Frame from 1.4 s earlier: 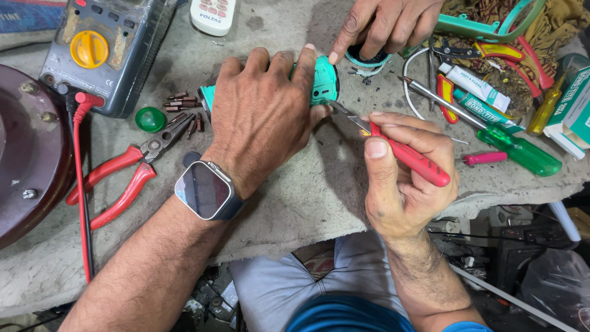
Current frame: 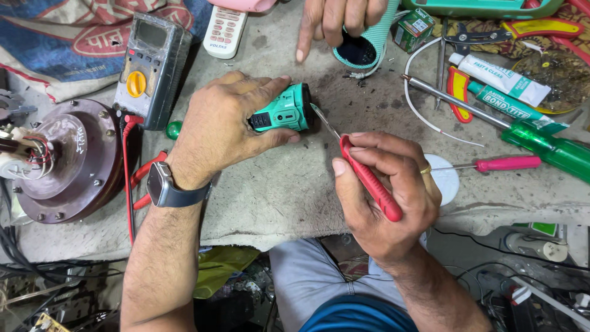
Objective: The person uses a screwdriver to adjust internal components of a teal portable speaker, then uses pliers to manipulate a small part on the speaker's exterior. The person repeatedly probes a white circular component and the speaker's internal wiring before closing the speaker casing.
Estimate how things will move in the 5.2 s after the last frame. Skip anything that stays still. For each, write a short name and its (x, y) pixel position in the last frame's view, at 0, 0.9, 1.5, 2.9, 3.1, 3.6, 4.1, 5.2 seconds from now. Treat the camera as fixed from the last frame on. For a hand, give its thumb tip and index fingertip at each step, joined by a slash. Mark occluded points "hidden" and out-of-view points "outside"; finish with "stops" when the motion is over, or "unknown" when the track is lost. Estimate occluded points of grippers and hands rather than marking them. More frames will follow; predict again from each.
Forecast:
teal portable speaker body: (251, 111) (235, 123) (233, 118) stops
red-handled knife: (358, 166) (338, 170) (315, 172) (351, 180) (337, 174) (325, 134) (328, 136) (329, 141)
left hand: (292, 143)/(285, 79) (282, 146)/(266, 86) (277, 138)/(253, 105) (282, 139)/(251, 100) (280, 139)/(246, 103) (284, 138)/(245, 106) (282, 135)/(252, 83) (281, 129)/(258, 82)
right hand: (338, 161)/(358, 152) (318, 169)/(348, 160) (300, 166)/(321, 164) (318, 164)/(344, 160) (302, 173)/(317, 160) (292, 120)/(303, 115) (293, 118)/(305, 118) (290, 124)/(308, 122)

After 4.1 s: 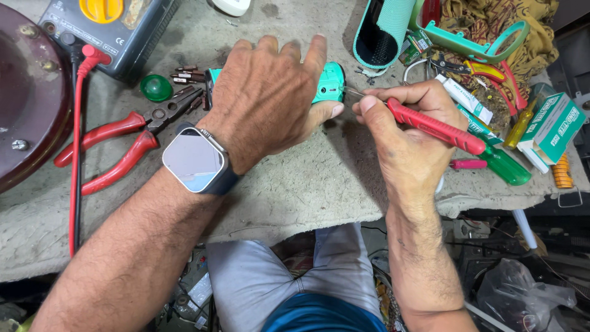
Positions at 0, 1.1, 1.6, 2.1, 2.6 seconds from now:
red-handled knife: (415, 119) (406, 125) (405, 121) (414, 107) (509, 143)
left hand: (335, 114)/(311, 49) (338, 107)/(321, 50) (334, 108)/(322, 49) (333, 115)/(327, 50) (343, 111)/(333, 45)
right hand: (372, 96)/(385, 98) (363, 102)/(379, 103) (359, 100)/(375, 100) (366, 98)/(375, 99) (465, 122)/(486, 114)

